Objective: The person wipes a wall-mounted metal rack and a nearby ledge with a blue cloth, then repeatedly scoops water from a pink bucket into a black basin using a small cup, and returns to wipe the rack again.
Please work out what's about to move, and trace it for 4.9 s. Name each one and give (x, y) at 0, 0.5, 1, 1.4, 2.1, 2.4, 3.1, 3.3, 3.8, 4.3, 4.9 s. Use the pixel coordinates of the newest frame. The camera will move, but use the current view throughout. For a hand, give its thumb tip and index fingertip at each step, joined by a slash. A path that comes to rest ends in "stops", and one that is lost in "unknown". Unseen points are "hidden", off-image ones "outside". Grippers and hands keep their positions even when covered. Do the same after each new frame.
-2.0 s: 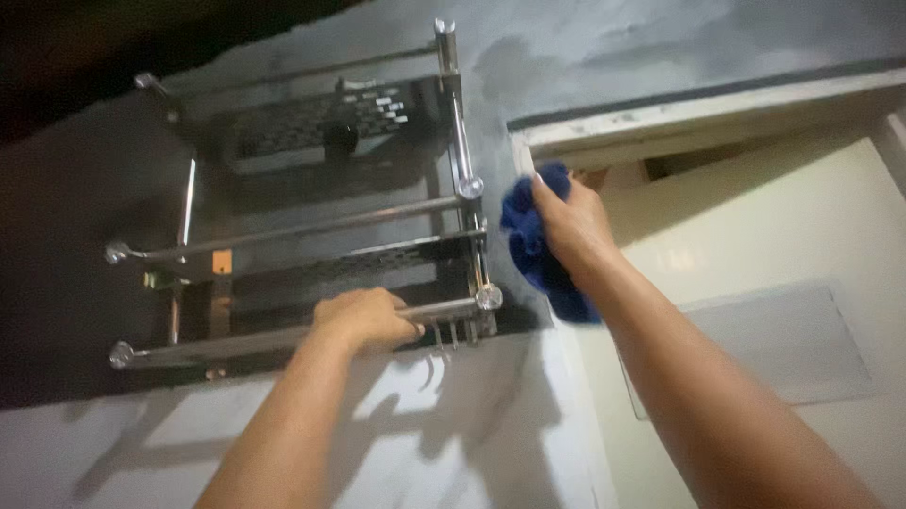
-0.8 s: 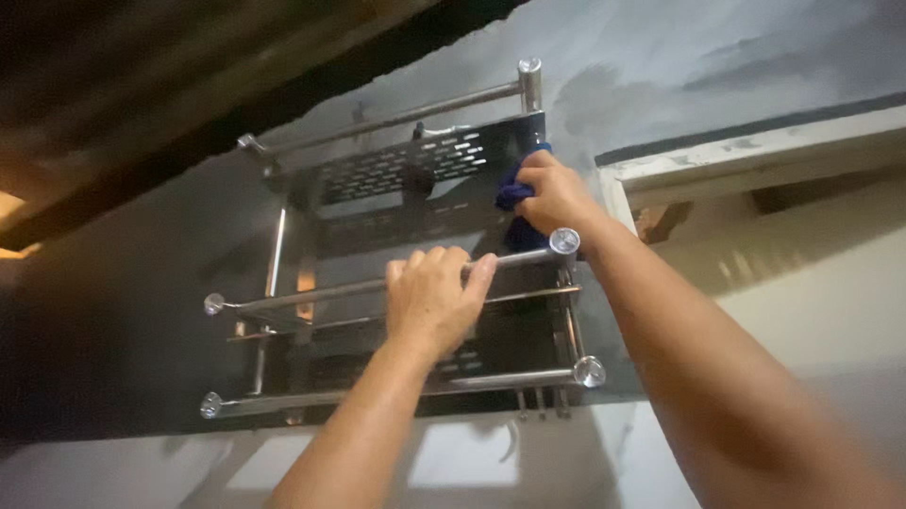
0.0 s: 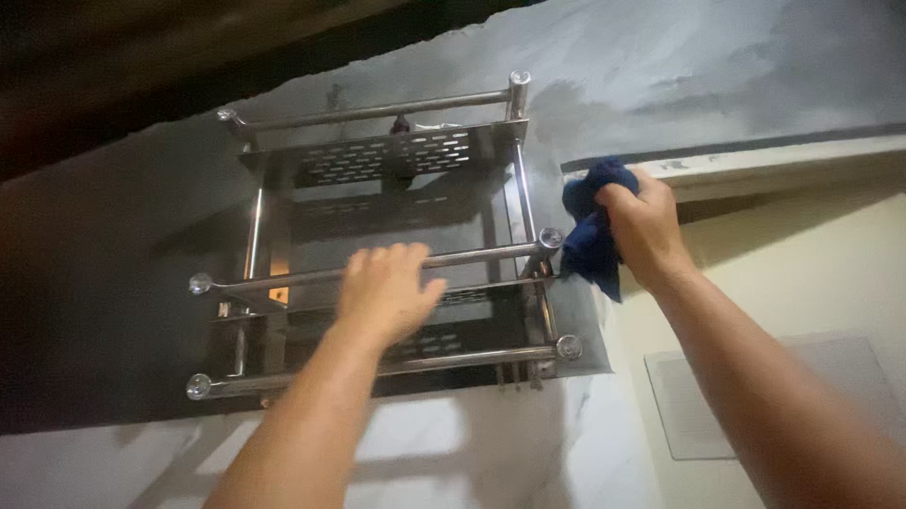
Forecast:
blue cloth: (592, 226) (549, 255) (515, 274) (532, 303) (456, 242) (382, 241) (338, 235) (349, 226) (325, 249) (295, 263) (273, 313)
left hand: (442, 286)/(422, 258) (338, 344)/(301, 270) (355, 348)/(324, 299) (369, 345)/(332, 295) (320, 304)/(316, 274) (296, 284)/(302, 267) (300, 201)/(287, 188) (326, 198)/(316, 187) (306, 230)/(320, 220) (277, 265)/(282, 248) (271, 263)/(281, 250)
right hand: (602, 185)/(587, 184) (454, 260)/(485, 253) (511, 314)/(470, 279) (533, 345)/(512, 319) (414, 227)/(440, 234) (336, 202)/(365, 219) (320, 249)/(369, 266) (308, 247)/(368, 266) (317, 242)/(372, 256) (330, 248)/(381, 265) (250, 297)/(270, 259)

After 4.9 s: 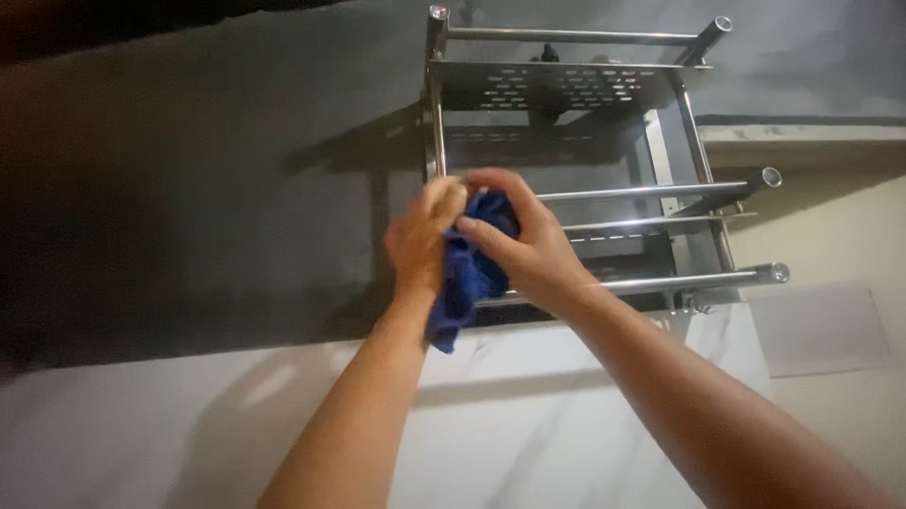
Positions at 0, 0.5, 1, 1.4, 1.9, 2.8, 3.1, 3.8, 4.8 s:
blue cloth: (467, 262) (527, 296) (621, 301) (480, 369) (580, 320) (474, 352) (433, 320) (645, 303) (473, 290)
left hand: (464, 198)/(455, 185) (463, 285)/(467, 281) (473, 273)/(480, 280) (471, 265)/(484, 276) (482, 260)/(478, 273) (465, 268)/(470, 285) (412, 239)/(465, 258) (421, 257)/(430, 260) (441, 261)/(428, 265)
right hand: (471, 237)/(474, 193) (538, 310)/(530, 265) (613, 288)/(653, 282) (456, 304)/(469, 294) (592, 303)/(590, 281) (480, 354)/(473, 325) (456, 299)/(455, 255) (634, 266)/(625, 254) (452, 269)/(462, 273)

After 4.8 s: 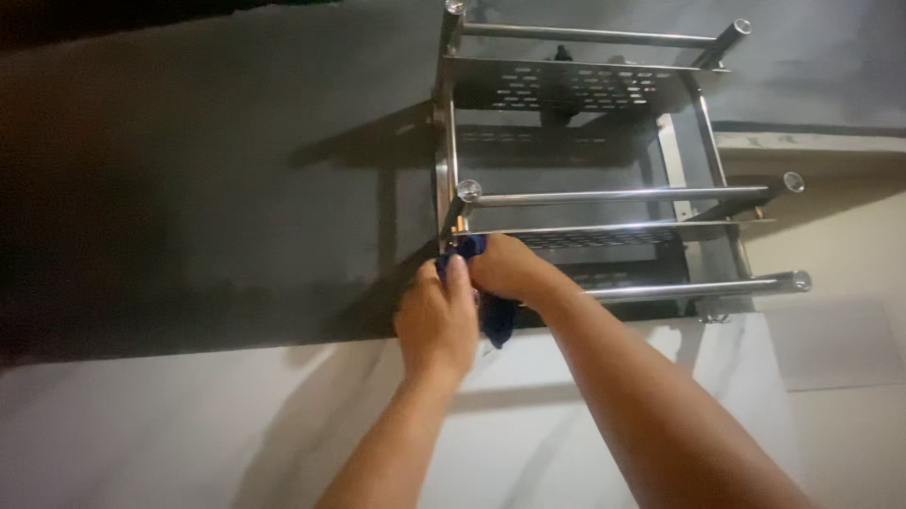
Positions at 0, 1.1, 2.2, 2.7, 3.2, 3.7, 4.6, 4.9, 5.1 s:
blue cloth: (484, 290) (741, 278) (641, 306) (551, 322) (470, 337) (634, 352) (698, 103) (648, 209) (631, 222)
left hand: (453, 262)/(440, 264) (635, 309)/(567, 317) (624, 291)/(569, 309) (621, 290)/(561, 320) (602, 283)/(561, 316) (599, 293)/(560, 311) (557, 277)/(529, 196) (535, 248)/(511, 159) (521, 240)/(516, 162)
right hand: (464, 268)/(473, 272) (727, 274)/(735, 273) (634, 311)/(650, 279) (484, 341)/(486, 332) (486, 328)/(496, 323) (631, 323)/(633, 295) (728, 86)/(765, 72) (624, 180)/(657, 158) (593, 166)/(622, 154)

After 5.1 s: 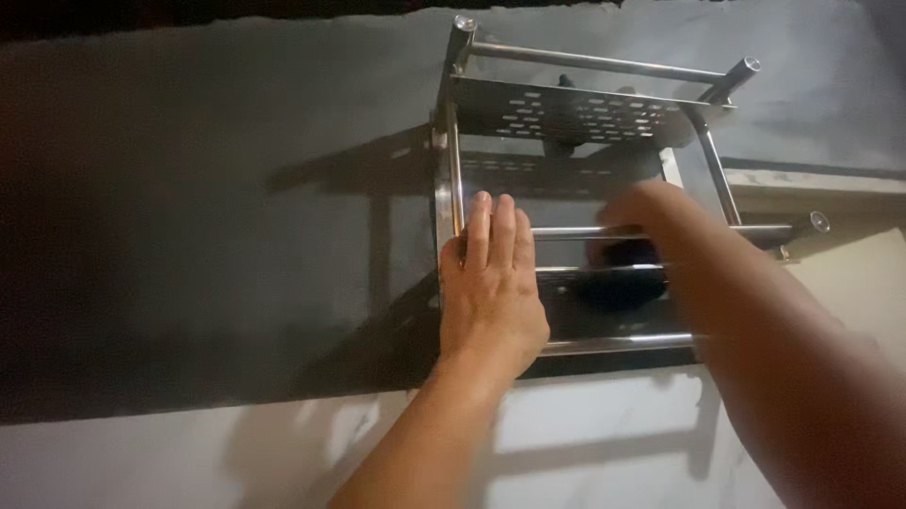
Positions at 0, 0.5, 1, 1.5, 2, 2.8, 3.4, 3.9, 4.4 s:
blue cloth: (623, 271) (548, 261) (589, 223) (534, 242) (658, 235) (492, 284) (679, 292) (662, 351) (679, 257)
left hand: (520, 292)/(516, 212) (505, 281)/(502, 212) (483, 293)/(449, 215) (453, 292)/(437, 233) (451, 305)/(427, 274) (432, 317)/(406, 267) (611, 337)/(573, 269) (603, 285)/(601, 271) (600, 302)/(592, 245)
right hand: (586, 215)/(613, 204) (498, 223)/(504, 218) (589, 178)/(582, 190) (519, 268)/(528, 225) (634, 251)/(663, 214) (474, 292)/(465, 263) (660, 324)/(649, 285) (694, 315)/(662, 303) (661, 241)/(668, 218)

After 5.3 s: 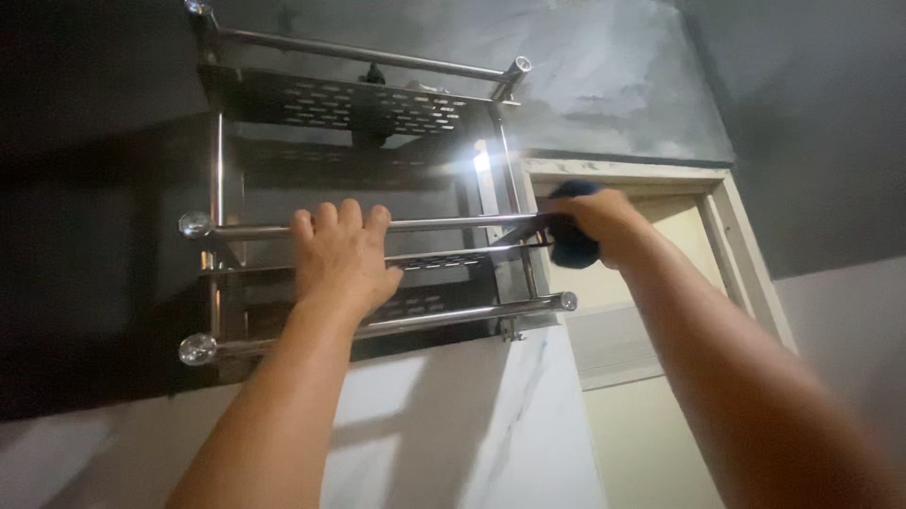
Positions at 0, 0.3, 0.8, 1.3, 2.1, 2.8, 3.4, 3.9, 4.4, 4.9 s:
blue cloth: (573, 229) (510, 225) (382, 263) (491, 252) (69, 147) (158, 99) (211, 184) (233, 170) (230, 205) (204, 222)
left hand: (393, 276)/(375, 217) (367, 269)/(375, 221) (341, 275)/(368, 220) (296, 278)/(320, 223) outside/(96, 158) (175, 81)/(123, 48) (228, 190)/(233, 203) (190, 135)/(214, 161) (183, 192)/(222, 209) (183, 278)/(192, 293)
right hand: (545, 208)/(565, 210) (498, 252)/(514, 217) (389, 299)/(382, 268) (501, 270)/(487, 241) (97, 170)/(108, 137) (205, 188)/(263, 224) (205, 197)/(261, 220) (206, 194)/(259, 217) (215, 197)/(258, 213) (222, 200)/(267, 217)

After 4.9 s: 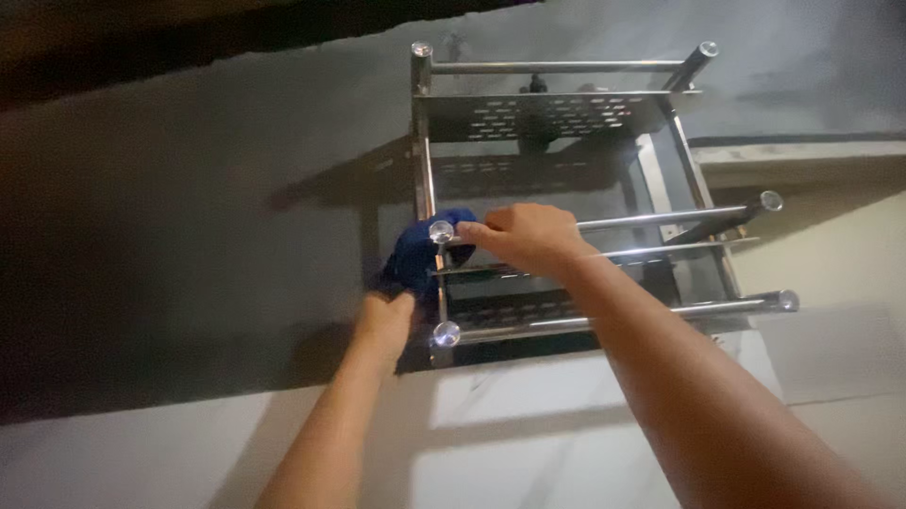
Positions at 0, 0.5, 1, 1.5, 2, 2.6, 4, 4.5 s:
blue cloth: (422, 252) (454, 330) (731, 376) outside hidden outside outside outside
left hand: (410, 300)/(414, 313) (432, 255)/(447, 265) (689, 366)/(699, 349) (144, 474)/(250, 485) unknown
right hand: (461, 232)/(484, 243) (538, 268)/(504, 221) (740, 292)/(741, 285) unknown

